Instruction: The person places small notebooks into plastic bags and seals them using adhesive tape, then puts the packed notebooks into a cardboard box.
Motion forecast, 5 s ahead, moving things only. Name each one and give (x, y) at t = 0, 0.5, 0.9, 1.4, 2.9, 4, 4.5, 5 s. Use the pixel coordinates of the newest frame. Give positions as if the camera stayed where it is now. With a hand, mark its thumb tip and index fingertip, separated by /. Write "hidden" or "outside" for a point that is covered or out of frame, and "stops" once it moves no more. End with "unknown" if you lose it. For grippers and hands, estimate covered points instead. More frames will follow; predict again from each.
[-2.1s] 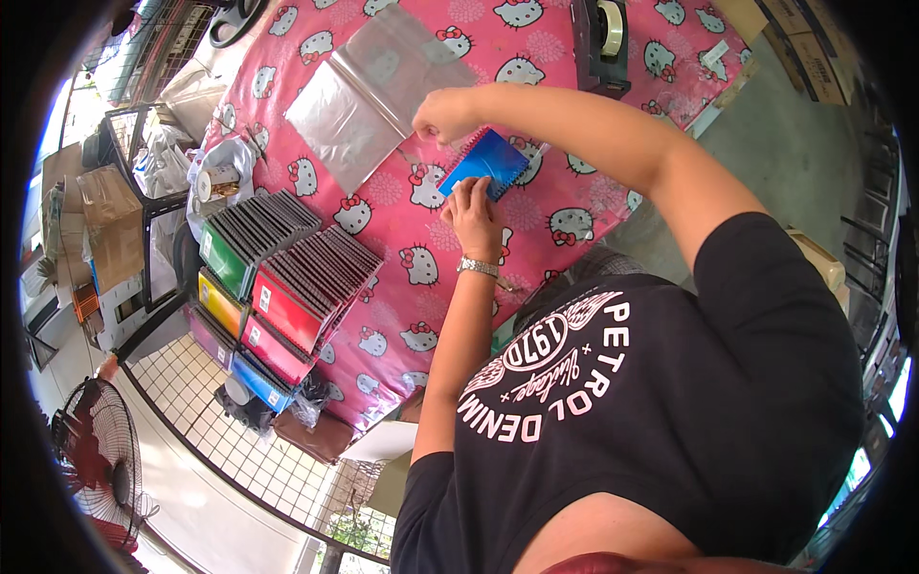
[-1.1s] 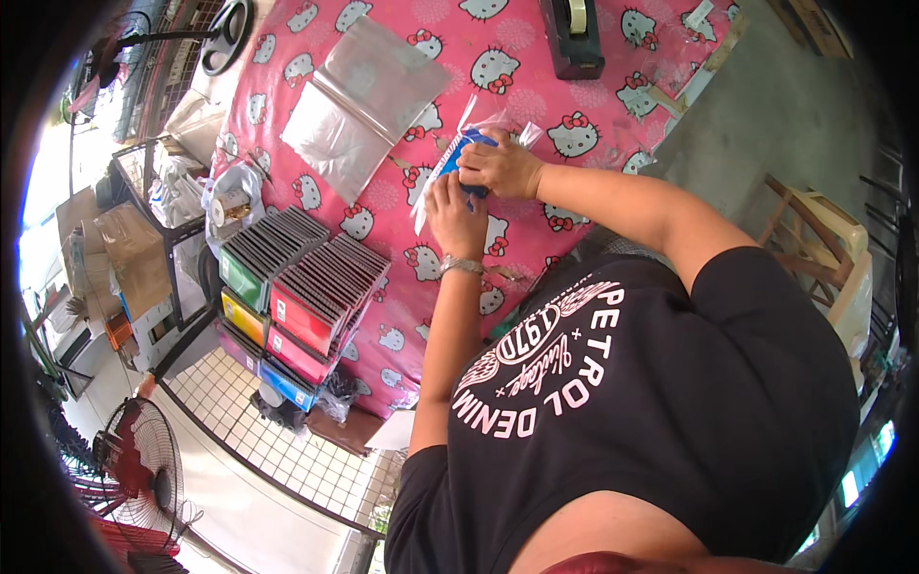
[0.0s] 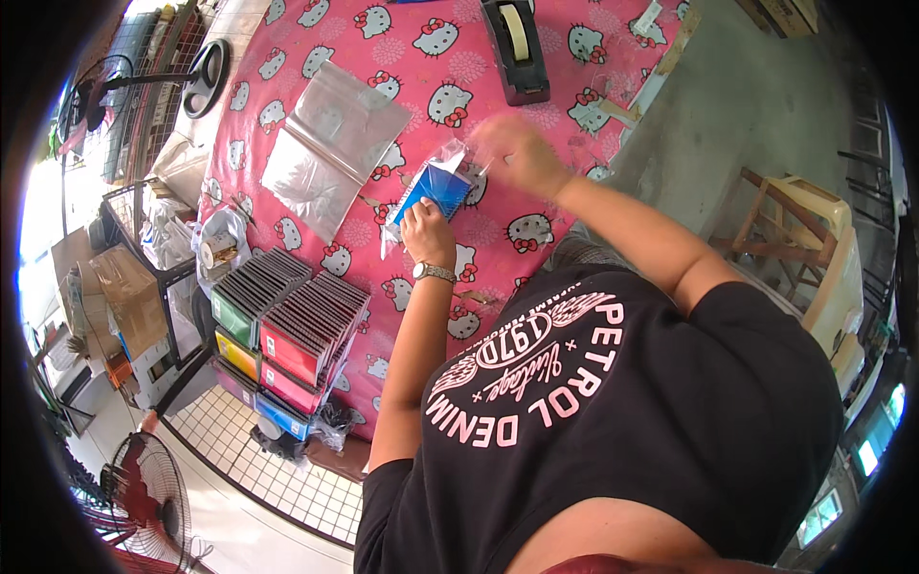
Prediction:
stack of small spiral notebooks: (434, 194) (433, 195) (431, 197) (433, 199) (455, 213) stops
clear plastic wrapper: (437, 187) (433, 192) (427, 201) (426, 204) (451, 206) stops
left hand: (432, 210)/(423, 200) (450, 220)/(425, 199) (448, 224)/(437, 203) (463, 229)/(447, 217) (433, 210)/(437, 194) (444, 227)/(434, 218) (436, 220)/(427, 199) (433, 211)/(431, 199)
right hand: (486, 165)/(481, 143) (539, 83)/(538, 87) (441, 192)/(447, 187) (455, 188)/(459, 170) (462, 201)/(444, 185) (459, 182)/(466, 175) (532, 80)/(530, 83) (445, 180)/(456, 173)

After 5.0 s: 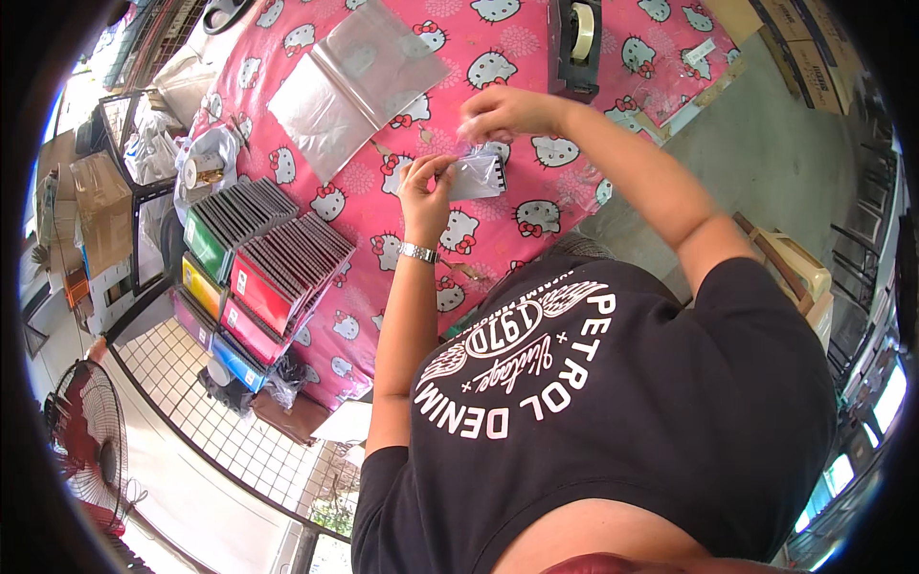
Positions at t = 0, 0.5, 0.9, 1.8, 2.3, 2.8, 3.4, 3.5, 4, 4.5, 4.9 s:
stack of small spiral notebooks: (472, 175) (472, 177) (470, 180) (466, 190) (468, 191) (472, 197) (459, 193) (458, 192) (465, 185) stops
clear plastic wrapper: (472, 172) (472, 175) (470, 177) (466, 187) (469, 187) (469, 192) (459, 190) (458, 189) (465, 182) stops
left hand: (449, 172)/(450, 159) (435, 177)/(415, 156) (460, 215)/(432, 192) (462, 208)/(434, 171) (435, 205)/(443, 167) (450, 190)/(456, 172) (466, 213)/(458, 205) (465, 208)/(453, 205) (460, 198)/(443, 179) (453, 190)/(449, 173) (450, 191)/(452, 176)
right hand: (475, 142)/(487, 138) (464, 143)/(475, 127) (496, 195)/(475, 159) (480, 198)/(470, 150) (495, 183)/(472, 161) (476, 183)/(465, 175) (484, 204)/(488, 194) (478, 197)/(485, 191) (588, 75)/(587, 79) (484, 156)/(494, 151) (481, 173)/(491, 159)

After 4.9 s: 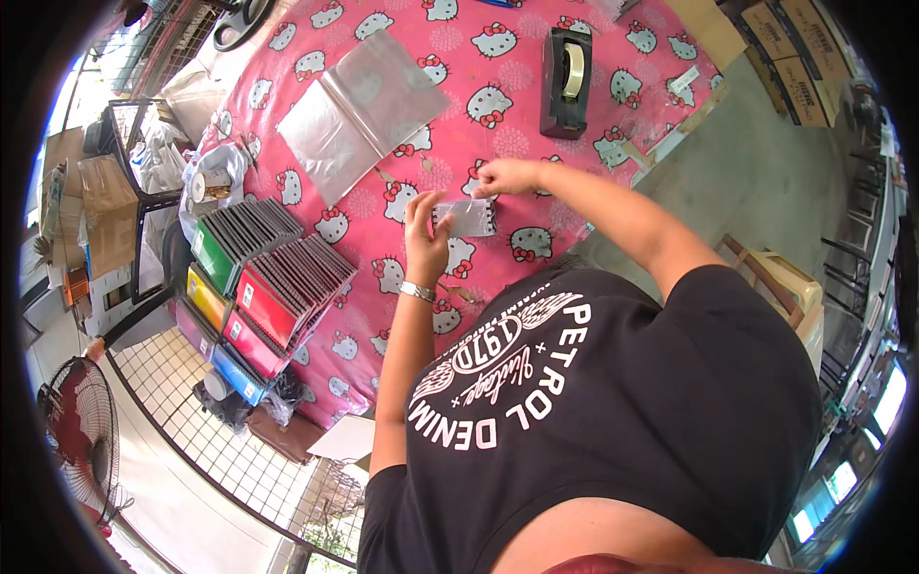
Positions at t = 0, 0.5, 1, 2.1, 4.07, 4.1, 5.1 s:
stack of small spiral notebooks: (464, 217) outside outside outside stops
clear plastic wrapper: (464, 215) outside outside outside stops
stack of small spiral notebooks: hidden hidden hidden (204, 318) (333, 384) (335, 387) (321, 395)
left hand: (447, 219)/(450, 204) (419, 185)/(417, 150) (303, 297)/(297, 275) (206, 323)/(197, 328) (315, 403)/(310, 382) (313, 409)/(308, 382) (311, 421)/(306, 397)
right hand: (476, 202)/(485, 189) (529, 4)/outside outside (204, 272)/(198, 251) (251, 355)/(223, 319) (258, 368)/(226, 333) (254, 375)/(245, 381)

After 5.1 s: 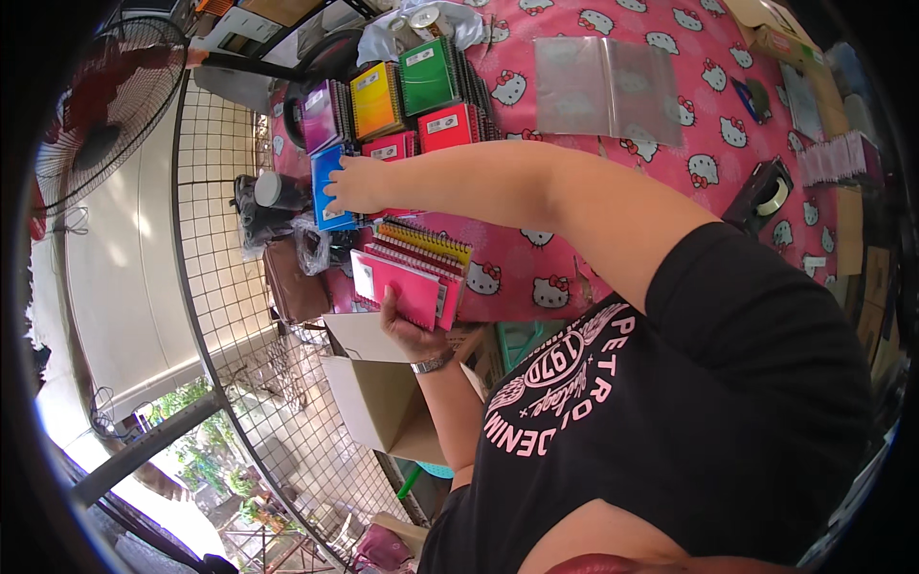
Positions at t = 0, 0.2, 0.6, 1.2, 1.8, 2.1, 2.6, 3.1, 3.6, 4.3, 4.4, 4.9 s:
stack of small spiral notebooks: (409, 278) (436, 283) (575, 195) (605, 195) (657, 202) (687, 214) (685, 210) (724, 194) (628, 196) (616, 198) (618, 198) (623, 201)
clear plastic wrapper: hidden hidden hidden hidden hidden hidden (571, 89) (635, 207) (621, 225) (605, 222) (610, 223) (613, 220)
left hand: (381, 295)/(388, 270) (395, 293)/(406, 268) (576, 206)/(552, 172) (607, 218)/(601, 180) (610, 165)/(613, 141) (643, 132)/(638, 129) (560, 41)/(560, 57) (606, 258)/(608, 252) (600, 266)/(597, 261) (577, 218)/(580, 202) (574, 219)/(579, 201) (565, 221)/(576, 207)
right hand: (344, 212)/(326, 211) (361, 223)/(341, 225) (601, 217)/(600, 143) (616, 210)/(630, 168) (655, 214)/(670, 188) (676, 229)/(702, 203) (674, 224)/(700, 200) (723, 195)/(738, 190) (641, 179)/(641, 194) (627, 182)/(646, 194) (629, 182)/(652, 186) (644, 246)/(655, 217)

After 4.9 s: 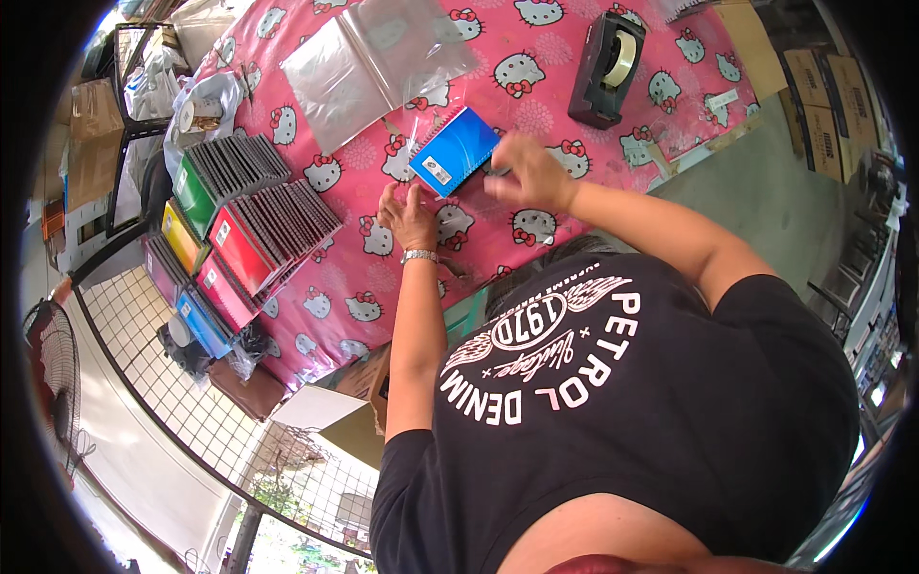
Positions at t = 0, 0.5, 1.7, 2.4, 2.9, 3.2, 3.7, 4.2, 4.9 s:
clear plastic wrapper: (462, 172) (481, 179) (458, 155) (461, 139) (471, 134) (470, 126) (464, 120) (457, 127) (435, 150)
left hand: (414, 201)/(415, 182) (406, 188)/(382, 172) (514, 195)/(474, 160) (441, 163)/(423, 138) (442, 178)/(426, 150) (440, 160)/(432, 140) (441, 159)/(437, 158) (473, 168)/(442, 154) (449, 183)/(447, 159)
right hand: (492, 195)/(492, 155) (512, 211)/(510, 208) (428, 136)/(420, 135) (444, 146)/(443, 142) (448, 163)/(439, 158) (503, 106)/(496, 91) (443, 209)/(437, 158) (609, 102)/(604, 105) (454, 161)/(464, 150)

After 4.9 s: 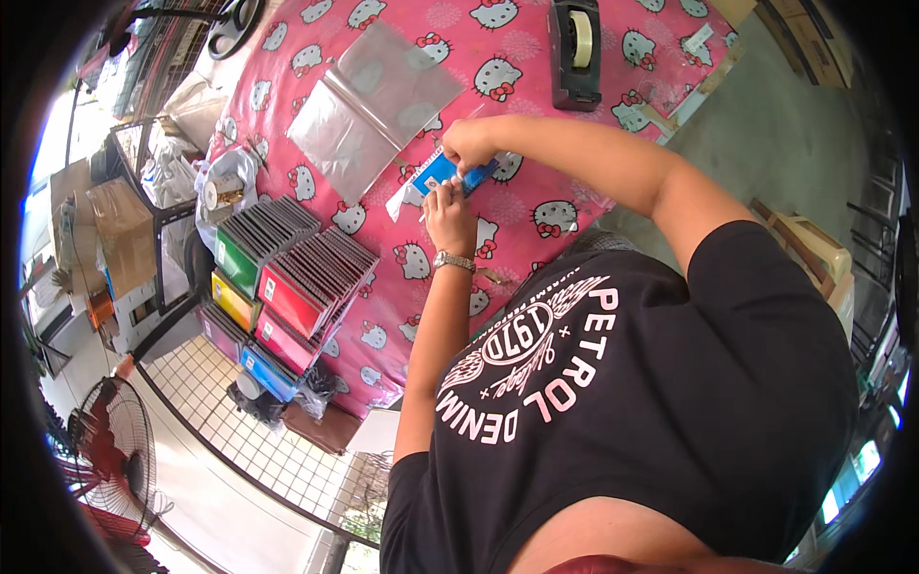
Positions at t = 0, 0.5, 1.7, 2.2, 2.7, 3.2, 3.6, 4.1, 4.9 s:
stack of small spiral notebooks: (451, 171) (455, 173) (503, 207) (502, 203) (495, 202) (499, 206) (500, 208) (501, 208) (485, 190)
clear plastic wrapper: (442, 172) (449, 176) (499, 201) (501, 197) (494, 198) (499, 203) (500, 205) (500, 205) (483, 187)
left hand: (465, 199)/(456, 177) (474, 218)/(449, 195) (482, 211)/(482, 192) (500, 237)/(497, 210) (497, 219)/(483, 217) (490, 217)/(480, 194) (490, 218)/(482, 193) (471, 226)/(460, 215) (457, 206)/(448, 193)
right hand: (462, 178)/(468, 165) (467, 148)/(452, 124) (512, 195)/(494, 185) (546, 218)/(521, 207) (510, 183)/(513, 176) (589, 87)/(582, 91) (499, 183)/(511, 176) (494, 211)/(488, 176) (494, 186)/(485, 152)

